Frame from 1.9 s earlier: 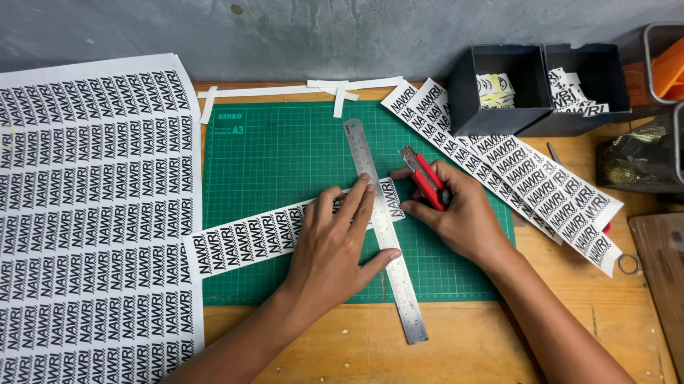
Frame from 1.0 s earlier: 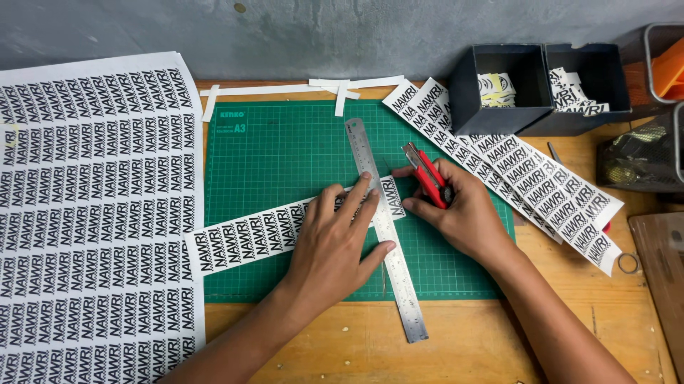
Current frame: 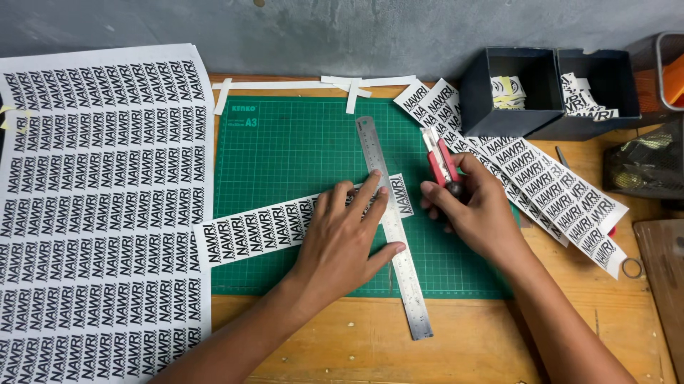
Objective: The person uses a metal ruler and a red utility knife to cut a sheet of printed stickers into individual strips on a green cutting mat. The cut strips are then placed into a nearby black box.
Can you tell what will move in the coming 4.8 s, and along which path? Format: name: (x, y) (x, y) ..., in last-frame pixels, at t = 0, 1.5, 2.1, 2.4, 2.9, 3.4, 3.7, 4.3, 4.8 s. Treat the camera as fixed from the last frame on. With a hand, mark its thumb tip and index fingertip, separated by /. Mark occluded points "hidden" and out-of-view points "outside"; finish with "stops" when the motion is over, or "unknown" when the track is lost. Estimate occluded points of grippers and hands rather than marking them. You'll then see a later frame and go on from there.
metal ruler: (394, 227) (397, 223) (395, 226) (393, 230) (392, 233) (389, 234) (389, 242) stops
red utility knife: (444, 165) (405, 230) (455, 185) (418, 163) (407, 179) (455, 153) (442, 181) (441, 179) (447, 177)
single NAWRI sticker: hidden (397, 193) (397, 193) (400, 196) (394, 192) (408, 178) (390, 186) stops
left hand: (403, 245)/(384, 195) (400, 244)/(382, 199) (396, 252)/(379, 202) (393, 255)/(380, 204) (394, 250)/(397, 209) (393, 222)/(381, 172) (374, 201)/(376, 174) (370, 197)/(371, 173) (373, 198)/(377, 171)
right hand: (423, 188)/(434, 180) (412, 255)/(407, 201) (458, 215)/(454, 183) (408, 183)/(412, 155) (406, 196)/(401, 165) (425, 175)/(436, 142) (415, 191)/(419, 158) (414, 192)/(419, 160) (420, 193)/(426, 160)

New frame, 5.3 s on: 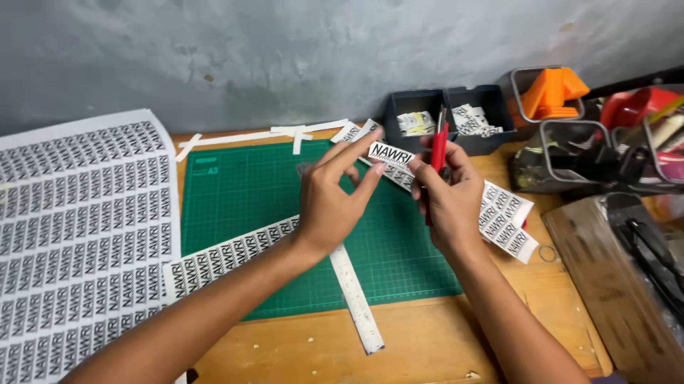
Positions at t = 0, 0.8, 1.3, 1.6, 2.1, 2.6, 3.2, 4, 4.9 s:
metal ruler: (339, 257) (339, 257) (341, 263) (337, 268) (335, 266) (334, 263) (322, 257) (316, 253) (315, 252)
red utility knife: (438, 155) (513, 135) (367, 209) (367, 209) (363, 214) (361, 215) (345, 227) (348, 229) (354, 217)
long strip of NAWRI stickers: (254, 250) (254, 250) (260, 257) (261, 256) (258, 258) (259, 257) (242, 257) stops
single NAWRI sticker: (391, 155) (481, 139) (497, 145) stops
left hand: (380, 167)/(381, 129) (434, 163)/(446, 114) (340, 273)/(320, 229) (333, 278)/(317, 233) (339, 277)/(316, 224) (340, 274)/(314, 220) (328, 277)/(296, 218) (323, 270)/(297, 210) (323, 272)/(300, 213)
right hand: (412, 162)/(422, 142) (487, 143)/(504, 128) (363, 230)/(371, 213) (360, 230)/(370, 215) (354, 232)/(364, 220) (351, 234)/(362, 219) (334, 242)/(338, 225) (334, 245)/(343, 235) (334, 233)/(349, 226)

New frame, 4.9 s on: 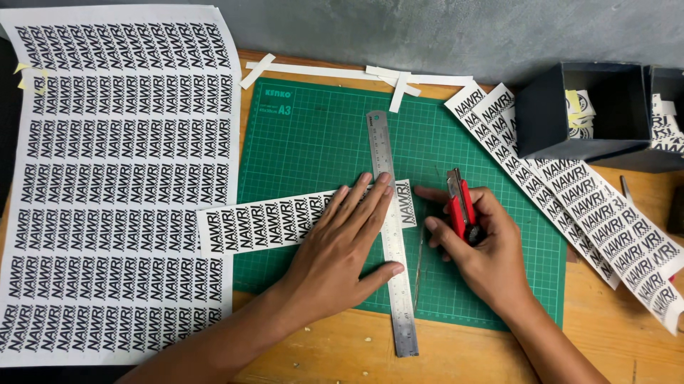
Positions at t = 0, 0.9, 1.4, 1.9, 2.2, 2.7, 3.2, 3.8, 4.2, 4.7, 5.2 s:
left hand: (405, 265)/(395, 189) (408, 265)/(393, 190) (408, 263)/(393, 187) (408, 261)/(393, 188) (408, 263)/(392, 188) (407, 261)/(392, 187) (406, 260)/(392, 187) (408, 263)/(391, 201) (406, 264)/(392, 201) (406, 264)/(392, 199) (406, 265)/(389, 204)

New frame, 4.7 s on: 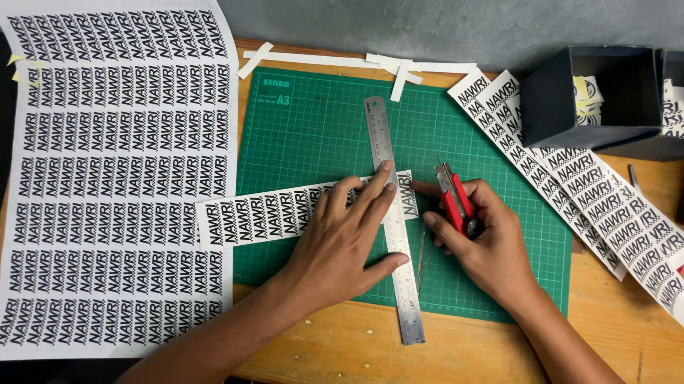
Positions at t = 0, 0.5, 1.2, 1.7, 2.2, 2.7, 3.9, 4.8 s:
red utility knife: (456, 201) (456, 200) (457, 200) (496, 189) (497, 189) (457, 201) (434, 206) (459, 197)
right hand: (427, 216)/(444, 210) (427, 216)/(447, 212) (427, 217)/(446, 210) (458, 195)/(483, 192) (461, 194)/(484, 190) (425, 215)/(443, 202) (410, 229)/(428, 199) (417, 223)/(442, 188)

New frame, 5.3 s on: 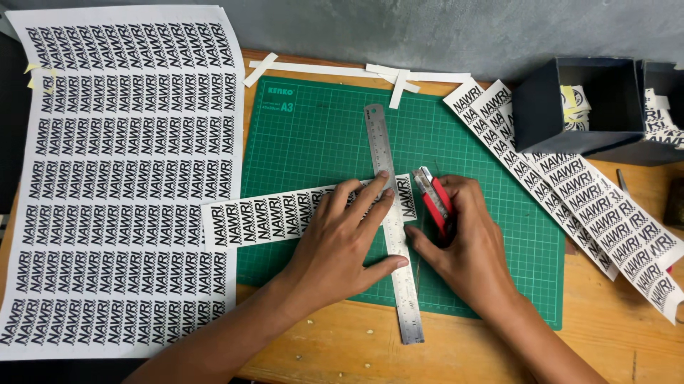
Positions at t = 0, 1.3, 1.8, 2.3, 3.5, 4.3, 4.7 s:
metal ruler: (393, 224) (395, 225) (396, 226) (393, 227) (391, 229) (385, 234) (383, 236)
red utility knife: (436, 203) (478, 185) (470, 186) (419, 204) (413, 242) (452, 239) (453, 201)
left hand: (408, 261)/(392, 195) (405, 254)/(393, 195) (404, 254)/(394, 195) (398, 256)/(388, 201) (400, 253)/(387, 202) (394, 260)/(378, 214) (385, 261)/(384, 206)
right hand: (410, 232)/(436, 195) (456, 194)/(469, 173) (449, 197)/(464, 168) (412, 223)/(416, 178) (423, 272)/(411, 218) (457, 260)/(449, 218) (453, 224)/(452, 185)

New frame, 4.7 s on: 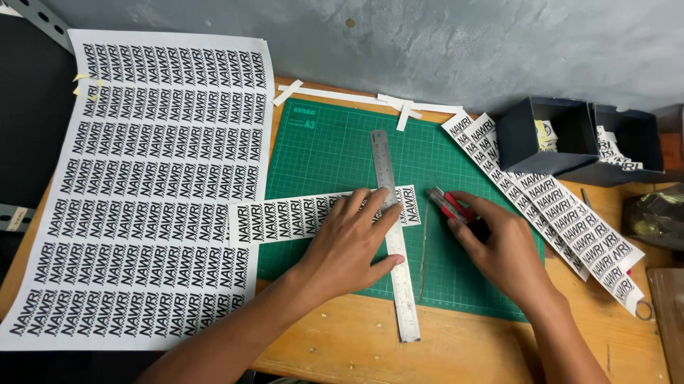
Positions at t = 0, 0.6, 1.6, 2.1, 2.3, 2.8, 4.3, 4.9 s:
metal ruler: (394, 236) (393, 233) (392, 235) (405, 232) (423, 240) (444, 245) (403, 241) (401, 225)
red utility knife: (453, 209) (442, 229) (451, 225) hidden hidden hidden (442, 200) (446, 194)
long strip of NAWRI stickers: (324, 215) (324, 214) (320, 226) (329, 215) (351, 222) (401, 198) (336, 219) (339, 206)
single NAWRI sticker: (409, 205) (409, 205) (425, 198) (522, 147) (594, 132) (655, 146) hidden hidden
left hand: (396, 258)/(396, 209) (401, 257)/(407, 212) (401, 257)/(403, 209) (418, 259)/(425, 205) (440, 263)/(448, 219) (584, 219)/(642, 153) (402, 246)/(386, 200) (402, 239)/(394, 193)
right hand: (454, 228)/(452, 195) (440, 247)/(429, 203) (449, 252)/(423, 211) (518, 214)/(512, 164) (566, 200)/(576, 142) (630, 193)/(631, 149) (437, 218)/(443, 181) (440, 210)/(448, 179)

